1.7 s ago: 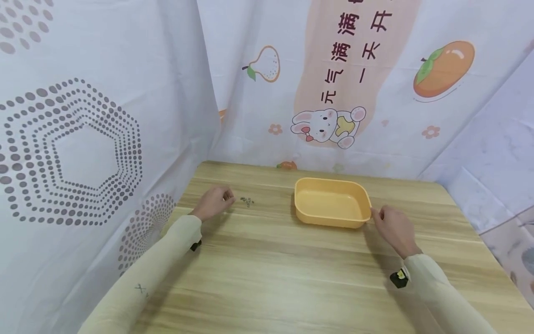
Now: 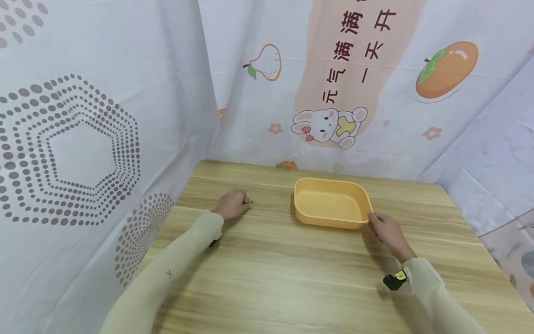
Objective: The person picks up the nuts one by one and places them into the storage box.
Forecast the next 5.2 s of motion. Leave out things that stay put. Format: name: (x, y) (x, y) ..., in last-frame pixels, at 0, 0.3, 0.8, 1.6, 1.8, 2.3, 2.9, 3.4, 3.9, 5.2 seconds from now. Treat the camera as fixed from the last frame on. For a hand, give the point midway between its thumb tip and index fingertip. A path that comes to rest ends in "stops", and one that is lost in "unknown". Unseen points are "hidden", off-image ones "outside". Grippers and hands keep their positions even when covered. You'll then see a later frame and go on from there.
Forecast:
small metal nut: hidden hidden hidden hidden hidden (249, 200) (251, 198) (255, 197) (261, 196) (280, 194)
left hand: (245, 208) (243, 208) (244, 208) (241, 208) (241, 207) (245, 205) (249, 202) (253, 199) (258, 197) (277, 196)

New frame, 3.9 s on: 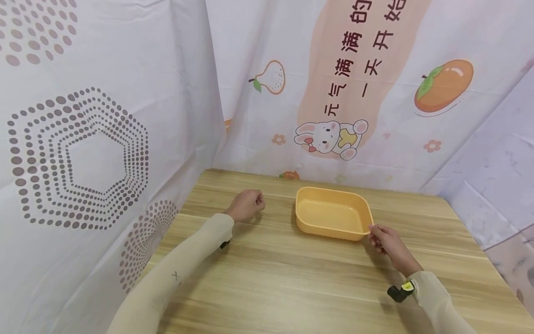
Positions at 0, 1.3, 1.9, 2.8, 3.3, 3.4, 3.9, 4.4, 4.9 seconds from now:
small metal nut: (264, 204) (282, 203) (292, 204) (298, 207) (299, 209) hidden hidden hidden hidden
left hand: (261, 205) (280, 204) (289, 206) (296, 211) (297, 212) (297, 212) (297, 212) (288, 207) (270, 207)

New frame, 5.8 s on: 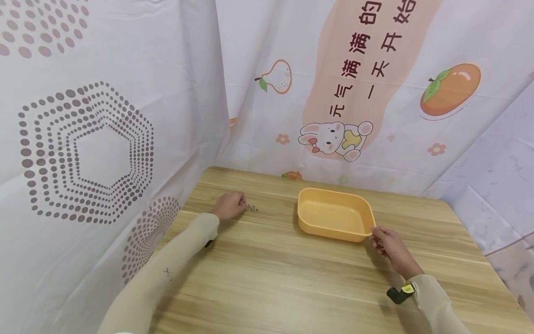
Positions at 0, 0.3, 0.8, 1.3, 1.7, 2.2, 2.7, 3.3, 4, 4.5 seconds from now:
small metal nut: hidden hidden hidden hidden hidden (245, 207) (245, 207) (248, 206) (253, 205) (258, 203)
left hand: (243, 206) (239, 210) (242, 210) (245, 209) (244, 209) (241, 209) (241, 208) (244, 208) (251, 206) (255, 205)

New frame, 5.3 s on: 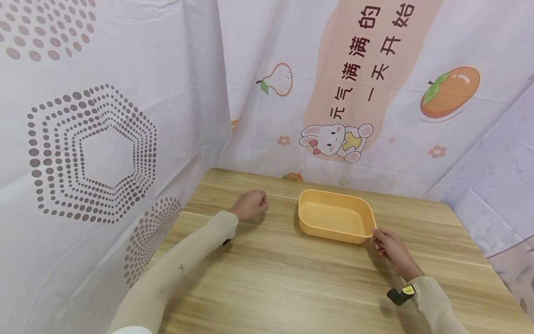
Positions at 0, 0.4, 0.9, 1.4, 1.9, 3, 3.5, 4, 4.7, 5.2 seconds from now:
small metal nut: (267, 206) (273, 206) (277, 207) (282, 208) (286, 207) (296, 207) (298, 208) (301, 210) (340, 226) (340, 226)
left hand: (264, 207) (269, 208) (273, 208) (278, 209) (282, 210) (292, 211) (295, 211) (299, 213) (292, 212) (279, 209)

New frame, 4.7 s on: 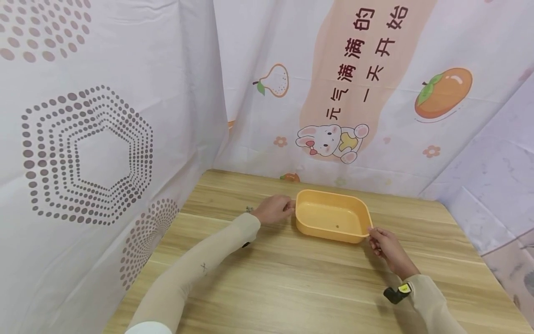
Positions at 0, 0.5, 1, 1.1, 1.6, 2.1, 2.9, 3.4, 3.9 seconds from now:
left hand: (289, 212) (276, 209) (262, 210) (259, 210) (251, 210) (247, 212) stops

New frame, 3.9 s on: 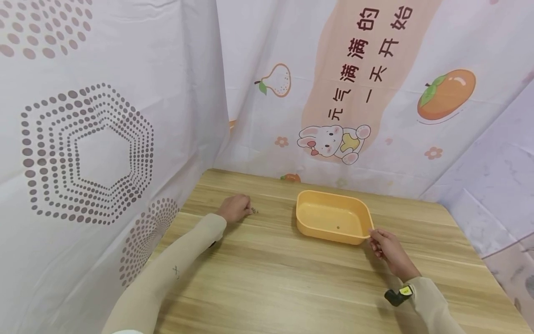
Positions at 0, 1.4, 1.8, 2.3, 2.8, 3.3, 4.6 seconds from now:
small metal nut: hidden (244, 210) (245, 208) (249, 207) (252, 206) (256, 205) (274, 205)
left hand: (246, 213) (240, 213) (240, 214) (244, 211) (249, 210) (253, 209) (273, 207)

